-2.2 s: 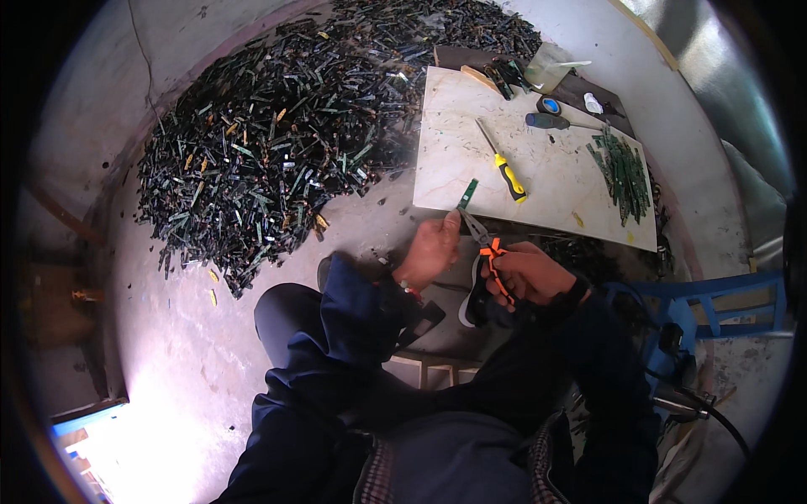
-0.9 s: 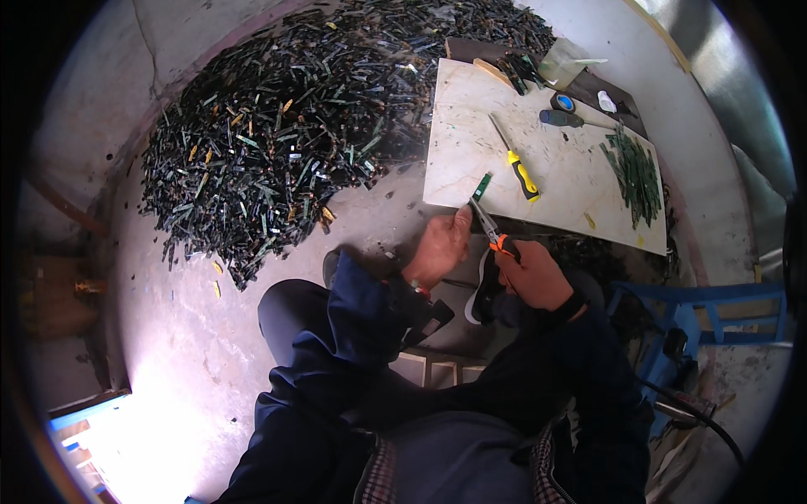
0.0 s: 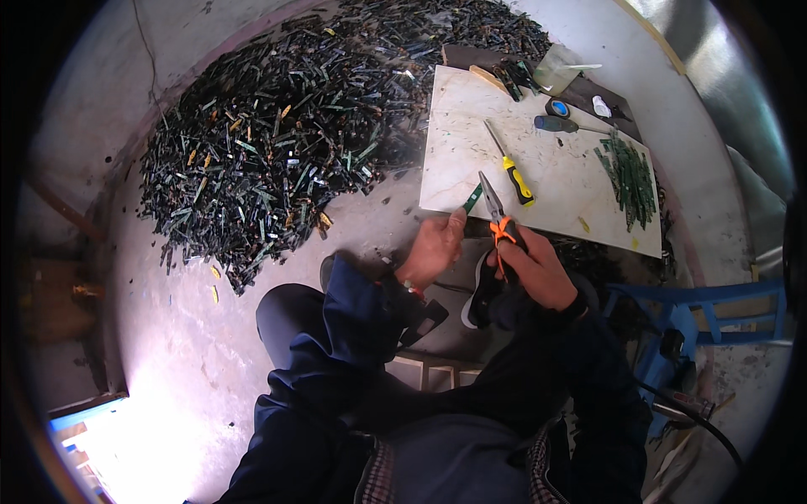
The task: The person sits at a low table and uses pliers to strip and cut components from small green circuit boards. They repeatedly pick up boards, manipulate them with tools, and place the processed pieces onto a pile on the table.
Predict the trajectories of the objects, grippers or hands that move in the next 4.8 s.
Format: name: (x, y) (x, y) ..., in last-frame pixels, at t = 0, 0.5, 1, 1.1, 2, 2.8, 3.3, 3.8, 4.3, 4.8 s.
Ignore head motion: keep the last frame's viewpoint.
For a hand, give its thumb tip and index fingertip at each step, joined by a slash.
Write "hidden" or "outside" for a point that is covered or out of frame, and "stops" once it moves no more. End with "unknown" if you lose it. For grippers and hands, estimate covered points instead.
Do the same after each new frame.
orange-handled needle-nose pliers: (501, 226) (489, 230) (493, 220) (490, 228) (497, 224) (542, 169) stops
narrow green circuit board: (473, 198) (477, 195) (474, 196) (475, 195) (474, 198) (498, 205) (498, 222) (540, 177) (632, 197) hidden
left hand: (463, 209)/(458, 245) (467, 209)/(463, 245) (463, 209)/(457, 246) (462, 209)/(458, 246) (464, 209)/(459, 245) (483, 216)/(466, 254) (477, 230)/(462, 261) (463, 206)/(459, 249) (485, 241)/(463, 261) (475, 252)/(458, 274)
right hand: (503, 241)/(500, 248) (495, 245)/(507, 253) (495, 242)/(506, 248) (493, 243)/(506, 247) (501, 239)/(514, 247) (547, 187)/(562, 172) (514, 227)/(512, 214) (552, 202)/(542, 200) (642, 201)/(637, 201) (683, 246)/(676, 237)

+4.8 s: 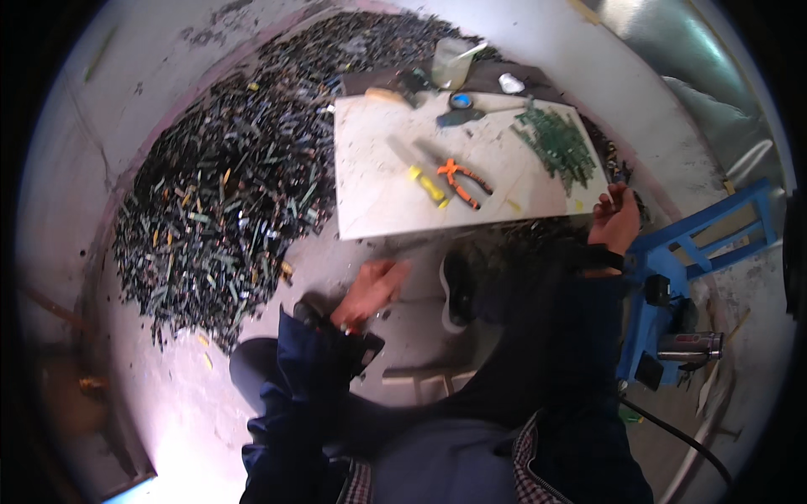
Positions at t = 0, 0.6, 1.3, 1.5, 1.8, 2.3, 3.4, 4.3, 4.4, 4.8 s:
left hand: (408, 265)/(400, 289) (334, 312)/(339, 332) (341, 340)/(347, 357) (352, 343)/(357, 360) (361, 349)/(369, 368) (351, 339)/(366, 361) (393, 338)/(402, 349) (370, 331)/(384, 351) (371, 329)/(385, 347) (370, 337)/(387, 355)
right hand: (630, 190)/(620, 184) (581, 250)/(573, 248) (610, 264)/(600, 262) (591, 274)/(582, 270) (536, 276)/(526, 276) (387, 317)/(401, 321) (385, 259)/(389, 241) (372, 250)/(378, 239) (370, 254)/(378, 242) (367, 250)/(369, 230)

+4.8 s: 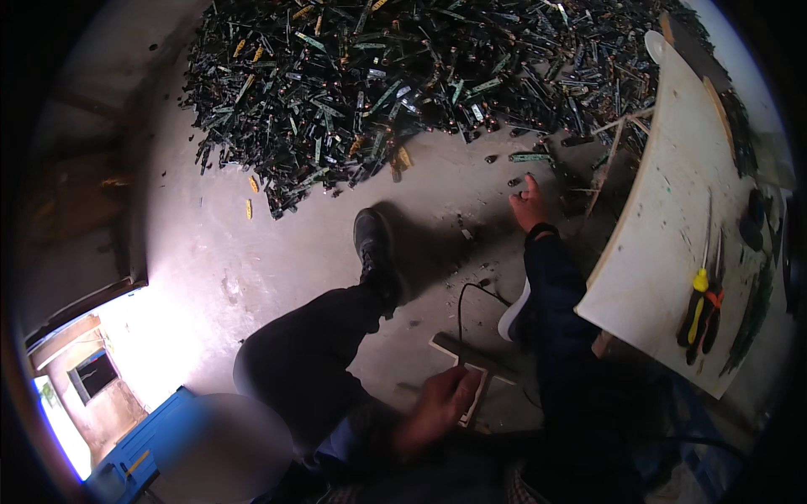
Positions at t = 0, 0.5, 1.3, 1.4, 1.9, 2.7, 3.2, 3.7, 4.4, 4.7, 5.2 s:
dark circuit board strip with black plastic: (530, 157) (530, 157) (502, 235) (505, 295) (484, 408) hidden hidden hidden (483, 446) (486, 444) (490, 441)
left hand: (477, 377)/(474, 390) (473, 368)/(467, 383) (491, 376)/(492, 385) (486, 381)/(488, 385) (489, 370)/(491, 383) (439, 309)/(470, 311) (451, 324)/(484, 317) (447, 338)/(480, 332) (483, 378)/(503, 398) (487, 381)/(507, 405) (488, 396)/(505, 420)
right hand: (509, 195)/(524, 173) (520, 177)/(533, 153) (499, 237)/(498, 234) (496, 281)/(498, 274) (483, 395)/(498, 388) (428, 454)/(430, 439) (399, 485)/(418, 460) (477, 428)/(476, 417) (470, 446)/(473, 431) (467, 433)/(473, 424) (481, 413)/(492, 409)

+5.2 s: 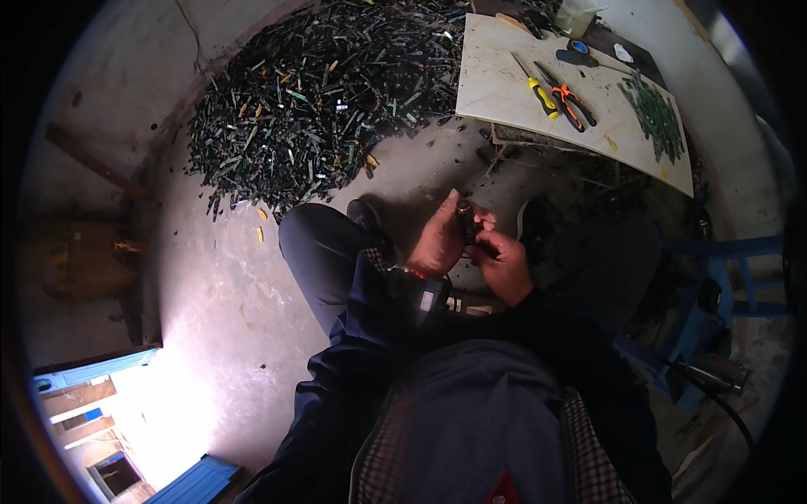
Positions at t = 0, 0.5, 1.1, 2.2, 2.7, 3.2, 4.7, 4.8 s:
dark circuit board strip with black plastic: (468, 224) (474, 211) (480, 218) (486, 207) (491, 208) (491, 213) (472, 208) (470, 208)
left hand: (448, 191)/(476, 220) (441, 191)/(471, 200) (445, 196)/(472, 207) (465, 207)/(484, 239) (476, 214)/(494, 243) (478, 218)/(494, 248) (456, 210)/(479, 237) (454, 209)/(477, 237)
right hand: (469, 253)/(474, 243) (495, 230)/(493, 225) (508, 224)/(507, 222) (497, 216)/(488, 221) (496, 213)/(490, 222) (496, 217)/(492, 228) (564, 118)/(581, 99) (566, 114)/(582, 99)

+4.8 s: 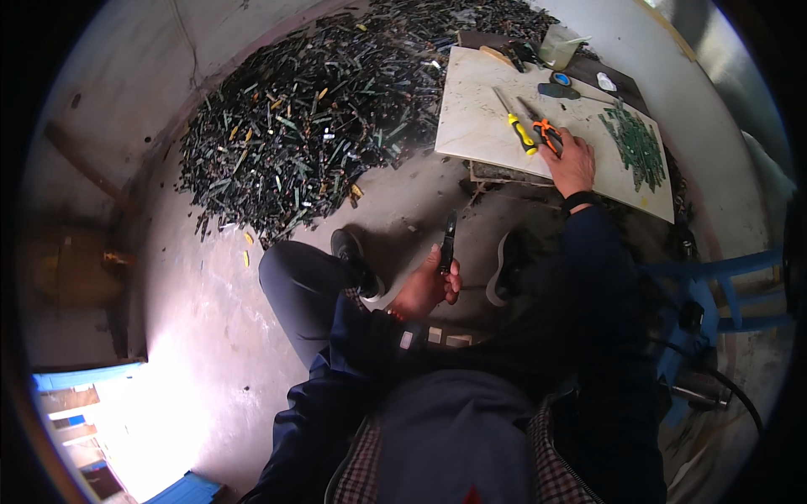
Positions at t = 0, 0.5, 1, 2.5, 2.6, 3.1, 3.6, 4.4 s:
orange-handled needle-nose pliers: (543, 127) (584, 198) (478, 297) (481, 291) (483, 291) (478, 293) (474, 293) (469, 293)
left hand: (431, 244)/(454, 271) (431, 240)/(455, 267) (435, 241)/(456, 270) (441, 245)/(462, 278) (437, 245)/(460, 275) (447, 257)/(451, 263) (435, 252)/(451, 272) (428, 243)/(446, 270)
right hand: (545, 147)/(561, 131) (584, 231)/(568, 206) (497, 328)/(471, 313) (485, 302)/(475, 310) (486, 303)/(482, 313) (480, 308)/(488, 321) (479, 302)/(462, 311) (477, 301)/(455, 312)

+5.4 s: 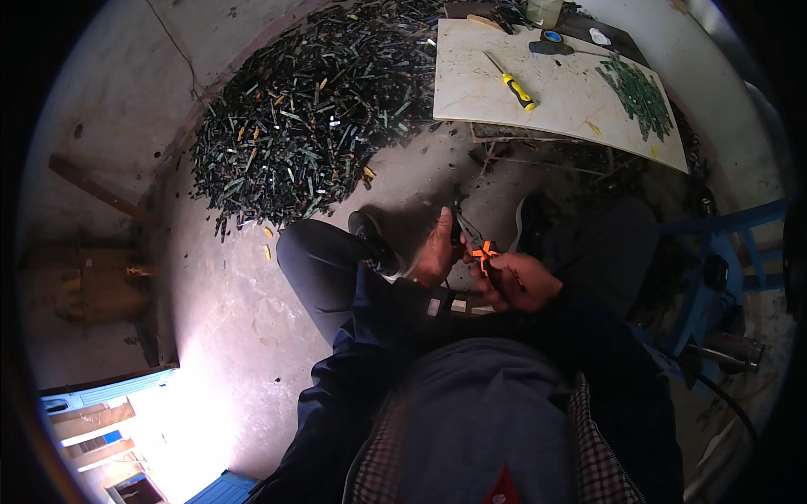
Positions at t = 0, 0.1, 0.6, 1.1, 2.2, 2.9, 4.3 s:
orange-handled needle-nose pliers: (484, 253) (484, 253) (493, 249) (491, 246) (490, 252) (503, 231) (474, 248)
dark circuit board strip with black plastic: (455, 217) (455, 217) (456, 211) (455, 224) (449, 210) (467, 236) (467, 236)
left hand: (443, 208)/(464, 241) (443, 208)/(465, 241) (437, 211)/(467, 241) (422, 202)/(456, 234) (435, 205)/(449, 233) (421, 202)/(439, 224) (485, 237)/(490, 259)
right hand: (494, 262)/(473, 269) (493, 262)/(474, 268) (501, 266)/(503, 270) (504, 267)/(512, 257) (498, 267)/(491, 275) (510, 253)/(504, 256) (477, 257)/(476, 250)

